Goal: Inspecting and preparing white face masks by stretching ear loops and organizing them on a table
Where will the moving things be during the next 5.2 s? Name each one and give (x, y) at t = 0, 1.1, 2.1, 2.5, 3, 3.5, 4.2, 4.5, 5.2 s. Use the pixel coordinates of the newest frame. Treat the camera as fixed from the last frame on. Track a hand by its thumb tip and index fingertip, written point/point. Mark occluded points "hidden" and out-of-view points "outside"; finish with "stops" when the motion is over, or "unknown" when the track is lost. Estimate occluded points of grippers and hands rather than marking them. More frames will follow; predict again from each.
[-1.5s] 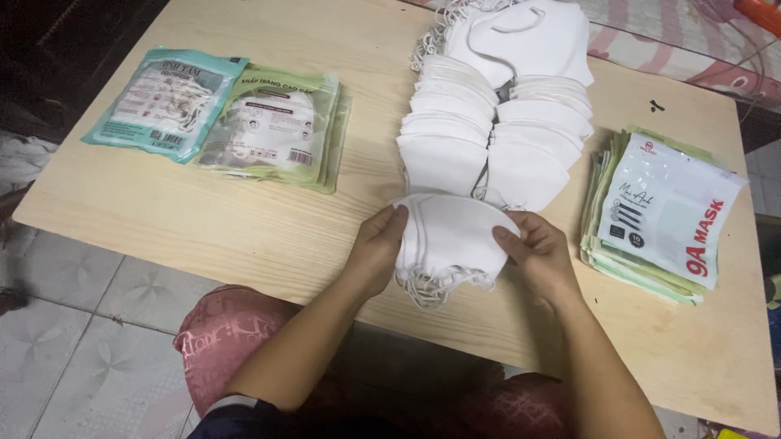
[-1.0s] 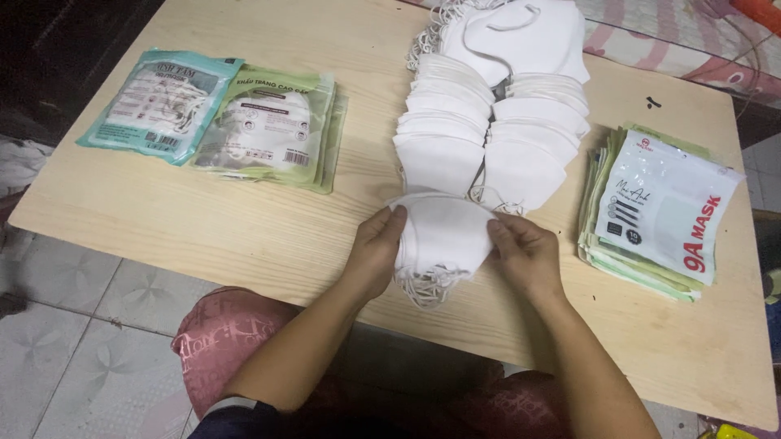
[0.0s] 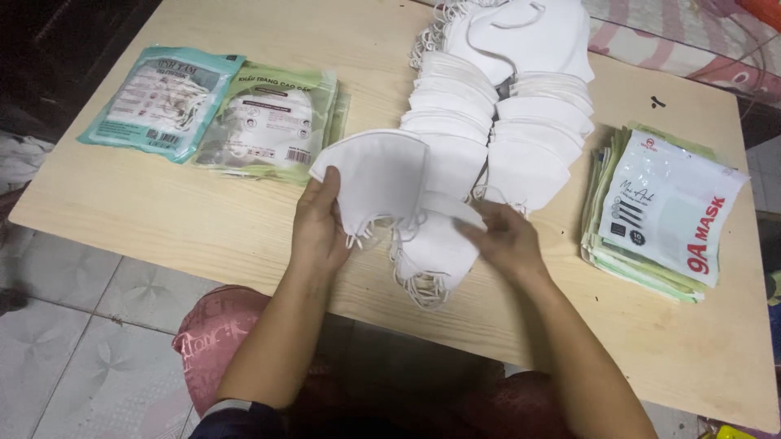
small stack of white face masks: (376, 177) (442, 244) (427, 247) (440, 255) stops
white face mask: (439, 241) (515, 199) (481, 244) (445, 254) hidden hidden hidden hidden hidden
white face mask: hidden hidden hidden hidden (512, 204) (505, 219) (450, 249) hidden hidden
left hand: (332, 170)/(340, 160) (418, 217)/(426, 216) (418, 222)/(430, 220) (426, 226)/(437, 224) (422, 226)/(433, 222) (417, 221)/(426, 216) stops
right hand: (454, 223)/(474, 205) (528, 209)/(553, 182) (500, 219)/(502, 213) (465, 240)/(469, 236) (529, 215)/(553, 190) (531, 205)/(537, 199) (459, 234)/(465, 233) (473, 230)/(477, 226) (540, 199)/(550, 200)

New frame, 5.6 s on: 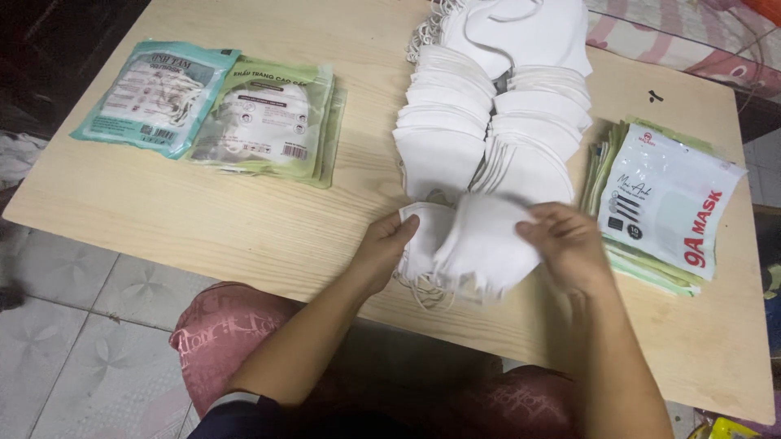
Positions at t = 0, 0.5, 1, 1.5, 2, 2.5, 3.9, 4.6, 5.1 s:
small stack of white face masks: (422, 244) (444, 254) (421, 246) (445, 255) (444, 251) stops
white face mask: (488, 241) (454, 253) (476, 243) (450, 254) hidden hidden hidden hidden hidden
white face mask: hidden hidden hidden hidden (524, 186) (522, 186) (447, 250) hidden hidden
white face mask: hidden hidden hidden hidden hidden hidden (527, 174) (527, 179) (453, 242)
left hand: (416, 215)/(426, 212) (422, 217)/(435, 216) (415, 213)/(427, 210) (426, 225)/(432, 217) (422, 227)/(422, 203) (420, 236)/(434, 231) (421, 223)/(431, 221) (414, 222)/(424, 224) (415, 210)/(432, 220)
right hand: (508, 220)/(519, 205) (469, 236)/(473, 228) (493, 217)/(491, 208) (464, 233)/(467, 227) (533, 212)/(565, 178) (538, 208)/(565, 180) (520, 200)/(525, 188) (578, 180)/(583, 182) (485, 228)/(487, 225)

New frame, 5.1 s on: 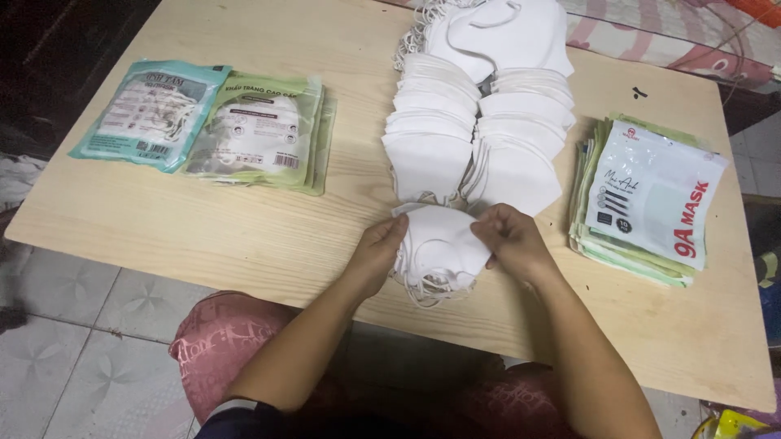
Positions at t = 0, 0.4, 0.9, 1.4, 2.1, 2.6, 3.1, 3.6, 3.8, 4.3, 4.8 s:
white face mask: hidden hidden (513, 181) (481, 219) (444, 235) hidden hidden hidden hidden hidden hidden
white face mask: hidden hidden hidden hidden (511, 172) (505, 182) (507, 205) (454, 241) (446, 244) (459, 238) (443, 247)
left hand: (405, 211)/(423, 221) (407, 222)/(418, 226) (406, 224)/(413, 213) (393, 219)/(408, 222) (399, 212)/(414, 207) (401, 218)/(412, 215) (401, 219)/(410, 216) (404, 208)/(420, 218) stops
right hand: (475, 226)/(477, 224) (502, 202)/(511, 192) (537, 199)/(567, 164) (507, 206)/(514, 198) (520, 194)/(537, 177) (543, 191)/(548, 188) (552, 192)/(556, 188) (484, 228)/(482, 217) (479, 229)/(477, 221) (492, 217)/(488, 212) (474, 226)/(473, 222)

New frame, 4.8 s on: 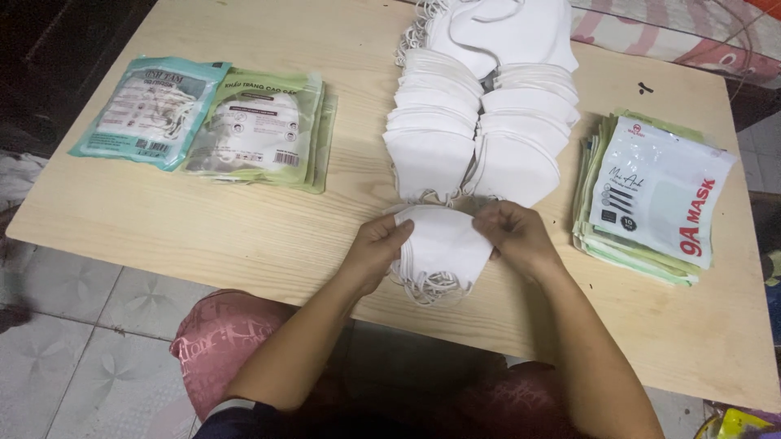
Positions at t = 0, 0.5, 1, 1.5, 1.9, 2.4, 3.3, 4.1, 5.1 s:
white face mask: hidden (512, 175) (515, 168) (455, 238) hidden hidden hidden hidden hidden
white face mask: hidden hidden hidden hidden hidden (507, 173) (476, 225) (451, 236) hidden
right hand: (479, 223)/(477, 219) (531, 196)/(559, 167) (556, 184)/(560, 179) (489, 234)/(487, 235) (499, 206)/(500, 205) (529, 188)/(559, 165) (512, 214)/(511, 200) (491, 223)/(489, 216) (488, 268)/(480, 271)

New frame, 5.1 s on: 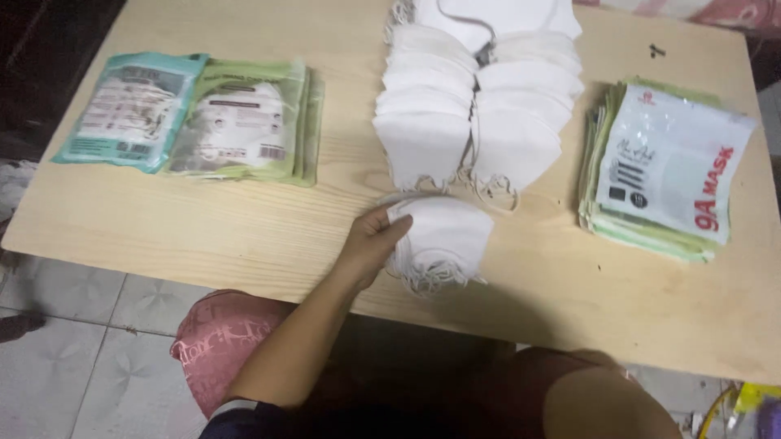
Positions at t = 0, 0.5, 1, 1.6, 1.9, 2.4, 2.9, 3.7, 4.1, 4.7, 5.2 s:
small stack of white face masks: (442, 238) (443, 239) (444, 245) (444, 246) (431, 248) (443, 247) (444, 247) (451, 232) (515, 167) hidden hidden
white face mask: (515, 146) (515, 146) (515, 146) (524, 146) (498, 205) (450, 239) (448, 244) (339, 173) (420, 226) (436, 239) (420, 246)
white face mask: hidden hidden hidden hidden hidden hidden hidden hidden hidden (517, 183) (465, 253)
left hand: (411, 218)/(415, 206) (414, 222)/(416, 207) (413, 227)/(418, 213) (413, 225)/(415, 208) (413, 227)/(411, 201) (411, 227)/(411, 210) (415, 226)/(417, 221) (292, 187)/(292, 181) (382, 202)/(386, 199) (404, 210)/(418, 211) (416, 218)/(433, 218)
right hand: (482, 268)/(474, 271) (637, 335)/(631, 356) (563, 161)/(569, 150) (570, 157)/(578, 151) (546, 199)/(546, 193) (490, 228)/(491, 225) (486, 224)/(489, 222) (461, 241)/(473, 198) (525, 177)/(562, 136) (537, 182)/(548, 172) (470, 234)/(466, 218)

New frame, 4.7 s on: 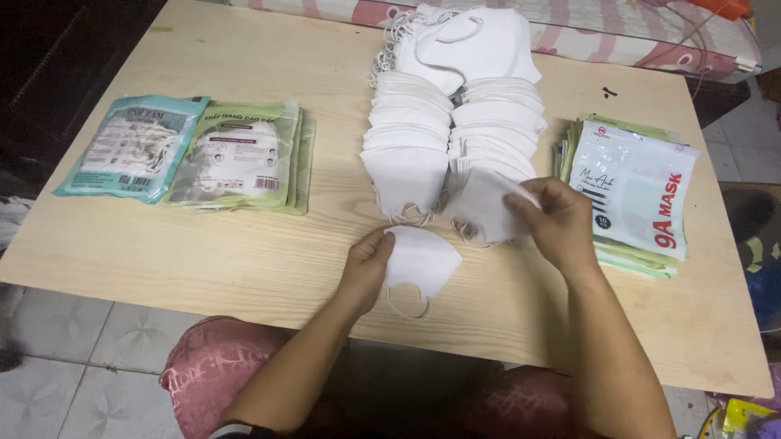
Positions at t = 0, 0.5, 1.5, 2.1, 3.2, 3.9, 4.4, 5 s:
white face mask: (421, 259) (406, 264) (411, 274) (427, 275) (421, 267) (428, 265) (423, 264) (409, 263)
white face mask: (491, 204) (447, 269) (438, 276) hidden hidden hidden hidden hidden
white face mask: hidden hidden hidden (494, 197) (432, 261) hidden hidden hidden
white face mask: hidden hidden hidden hidden hidden (492, 200) (495, 194) (463, 238)
left hand: (390, 231)/(403, 232) (401, 238)/(416, 238) (406, 242)/(419, 248) (406, 241)/(418, 244) (398, 240)/(410, 233) stops
right hand: (508, 202)/(516, 192) (451, 251)/(446, 236) (448, 254)/(450, 249) (507, 212)/(532, 180) (448, 245)/(456, 241) (518, 210)/(539, 187) (531, 200)/(540, 191) (491, 225)/(493, 218)

